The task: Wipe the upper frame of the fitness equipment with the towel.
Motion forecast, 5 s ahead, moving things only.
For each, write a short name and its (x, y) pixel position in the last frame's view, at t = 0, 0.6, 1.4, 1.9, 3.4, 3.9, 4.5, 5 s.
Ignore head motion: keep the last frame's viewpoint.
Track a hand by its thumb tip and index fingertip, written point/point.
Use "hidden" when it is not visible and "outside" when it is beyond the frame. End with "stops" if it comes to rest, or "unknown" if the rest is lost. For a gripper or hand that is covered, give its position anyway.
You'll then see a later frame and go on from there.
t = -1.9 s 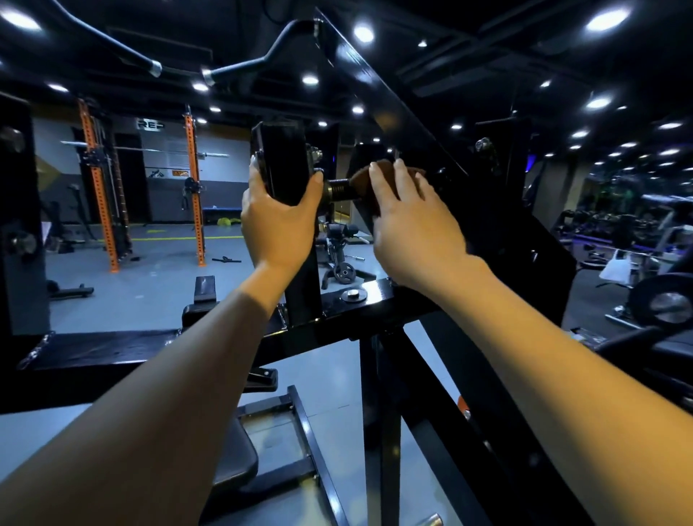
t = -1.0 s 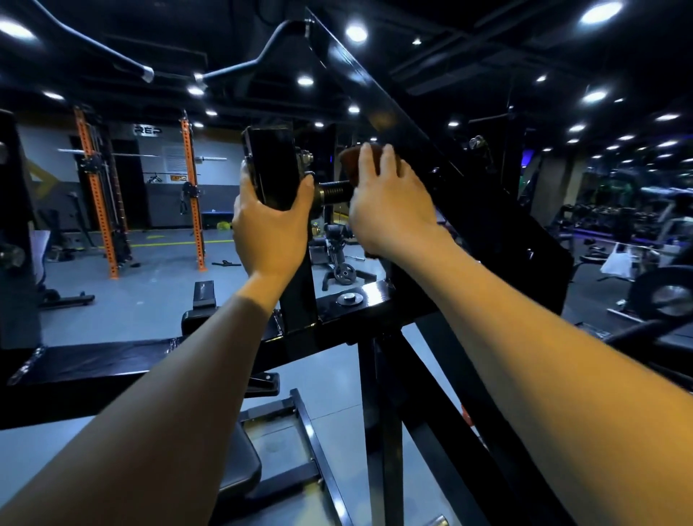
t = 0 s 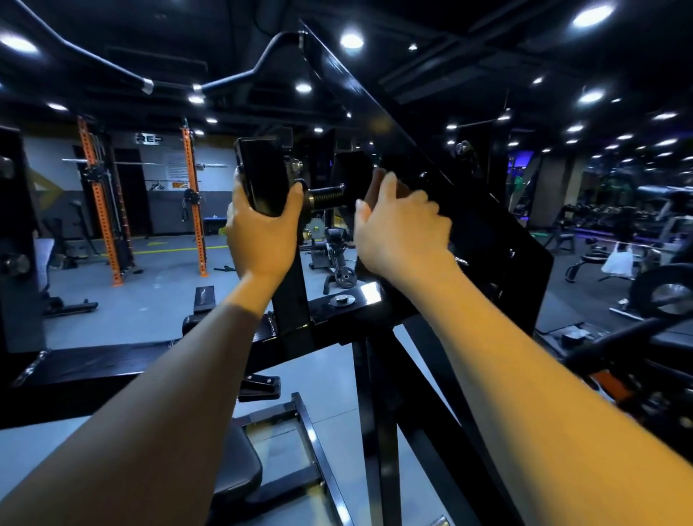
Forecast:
brown towel: (381, 187) (363, 170) (398, 201) (372, 173) (416, 243) (388, 200) (350, 156) (395, 224)
right hand: (366, 201)/(399, 172) (351, 211)/(358, 155) (378, 220)/(406, 177) (355, 200)/(378, 157) (397, 272)/(423, 218) (373, 235)/(398, 186) (337, 179)/(351, 136) (383, 258)/(400, 201)

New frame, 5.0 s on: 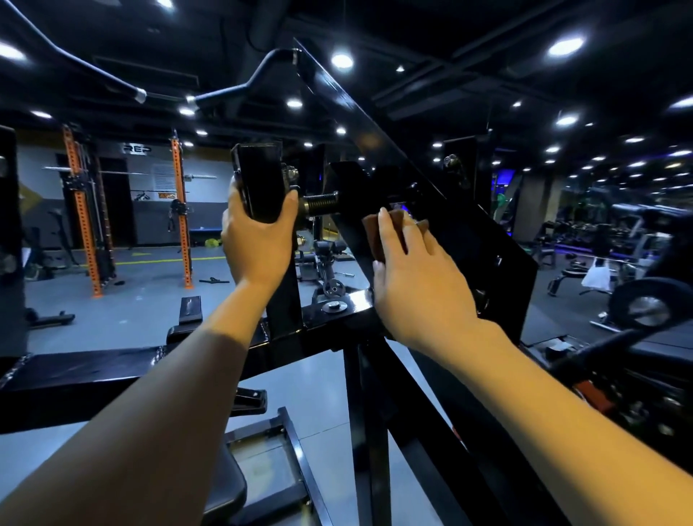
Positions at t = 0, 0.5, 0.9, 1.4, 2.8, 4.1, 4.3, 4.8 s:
brown towel: (388, 229) (377, 209) (376, 206) (340, 314) (347, 207) (324, 158) (355, 188) (329, 163)
left hand: (289, 189)/(237, 177) (290, 190)/(238, 178) (309, 254)/(305, 252) (337, 279)/(356, 268) (301, 210)/(238, 187) (295, 213)/(236, 185) stops
right hand: (376, 262)/(392, 207) (364, 232)/(380, 188) (373, 242)/(383, 188) (323, 303)/(377, 226) (342, 227)/(360, 188) (331, 176)/(347, 144) (354, 209)/(377, 181) (333, 188)/(353, 144)

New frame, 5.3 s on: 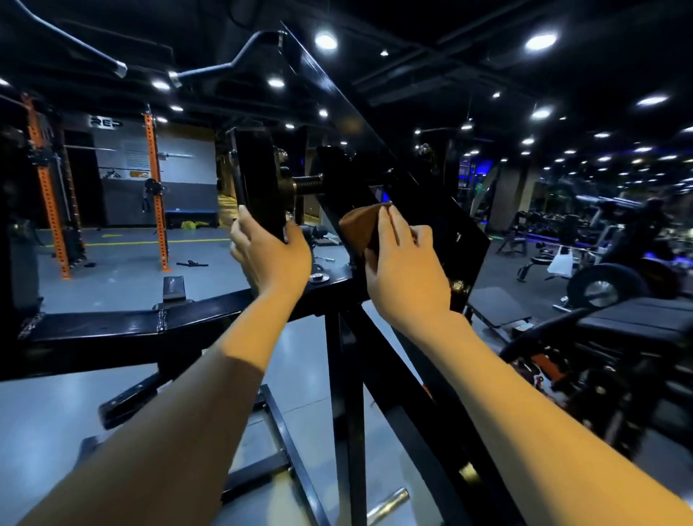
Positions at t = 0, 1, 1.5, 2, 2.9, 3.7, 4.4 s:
brown towel: (363, 227) (473, 393) outside outside (547, 476) outside (569, 517)
left hand: (291, 223)/(246, 208) (440, 419)/(451, 412) (473, 451)/(445, 402) (477, 451)/(447, 402) (496, 447)/(453, 402) (499, 449)/(448, 405) (509, 462)/(455, 406)
right hand: (368, 256)/(390, 212) (488, 429)/(509, 367) outside/(610, 499) outside (542, 510)/(581, 441) outside outside/(609, 486)

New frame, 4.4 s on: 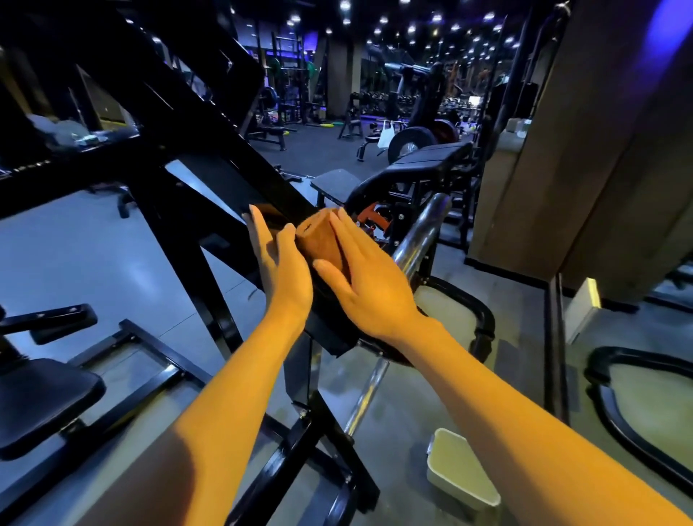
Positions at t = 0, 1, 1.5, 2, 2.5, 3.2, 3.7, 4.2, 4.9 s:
brown towel: (321, 241) (356, 266) (229, 166) (124, 74) outside outside (80, 39) (207, 278) (284, 426)
left hand: (284, 225)/(247, 206) (238, 181)/(209, 168) (188, 178)/(215, 173) (51, 106)/outside (7, 80)/outside (10, 88)/outside (46, 158)/(11, 149) (183, 283)/(200, 286) (261, 394)/(288, 397)
right hand: (323, 266)/(342, 216) (361, 285)/(365, 238) (243, 184)/(252, 137) (153, 96)/(144, 36) (75, 22)/outside outside (126, 79)/(101, 5) (195, 260)/(186, 261) (301, 402)/(283, 410)

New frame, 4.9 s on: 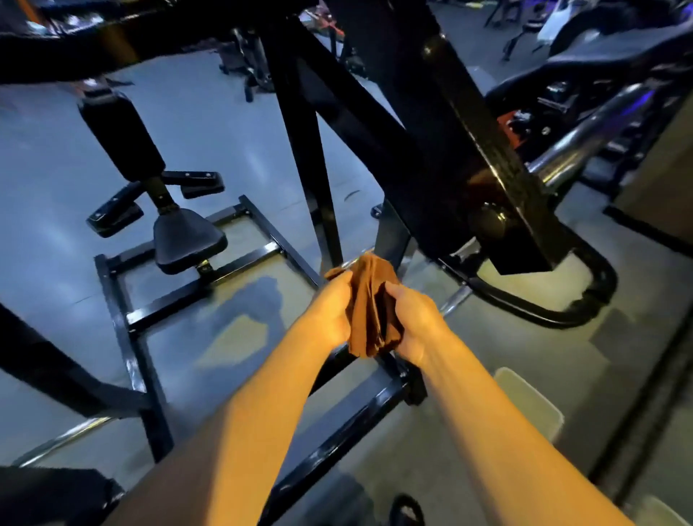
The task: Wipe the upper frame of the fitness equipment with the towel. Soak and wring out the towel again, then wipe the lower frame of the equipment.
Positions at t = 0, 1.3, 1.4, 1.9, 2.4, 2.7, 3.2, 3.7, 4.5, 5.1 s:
brown towel: (371, 305) (597, 444) (594, 445) (558, 436) (530, 419) (517, 412) (524, 412) (520, 408) stops
left hand: (357, 272)/(381, 281) (588, 428)/(596, 423) (578, 429)/(591, 426) (535, 416)/(540, 412) (512, 408)/(515, 407) (505, 405)/(502, 402) (509, 405)/(516, 402) (518, 401)/(514, 402) (514, 397)/(509, 395) (504, 403)/(504, 404)
right hand: (391, 290)/(373, 293) (625, 465)/(615, 451) (620, 467)/(613, 453) (587, 450)/(581, 440) (547, 429)/(546, 424) (529, 415)/(531, 417) (535, 407)/(531, 407) (538, 411)/(540, 411) (533, 407)/(534, 410) (529, 424)/(528, 421)

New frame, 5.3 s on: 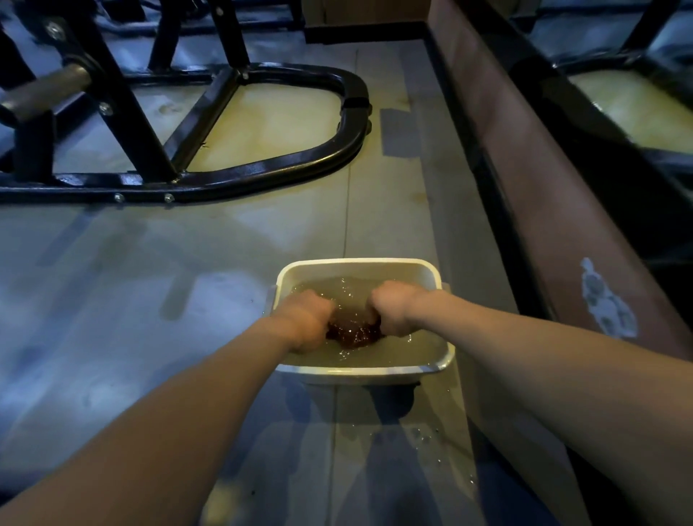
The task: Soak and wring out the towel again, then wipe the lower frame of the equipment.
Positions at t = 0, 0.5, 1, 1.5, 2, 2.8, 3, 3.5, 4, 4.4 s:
brown towel: (353, 331) (361, 308) (357, 331) (347, 316) (356, 330) (342, 308) (339, 281) (340, 296) (349, 282) (332, 287)
left hand: (325, 320)/(327, 316) (326, 289)/(323, 293) (336, 311)/(333, 316) (323, 300)/(325, 305) (334, 316)/(331, 320) (336, 274)/(341, 282) (320, 259)/(331, 260) (346, 336)/(337, 300) (337, 297)/(349, 276) (346, 277)/(351, 289)
right hand: (385, 322)/(382, 322) (372, 277)/(374, 290) (368, 313)/(374, 320) (365, 289)/(367, 299) (374, 304)/(378, 312) (368, 274)/(357, 276) (349, 334)/(349, 260) (360, 297)/(356, 288) (361, 299)/(361, 273) (348, 292)/(336, 246)

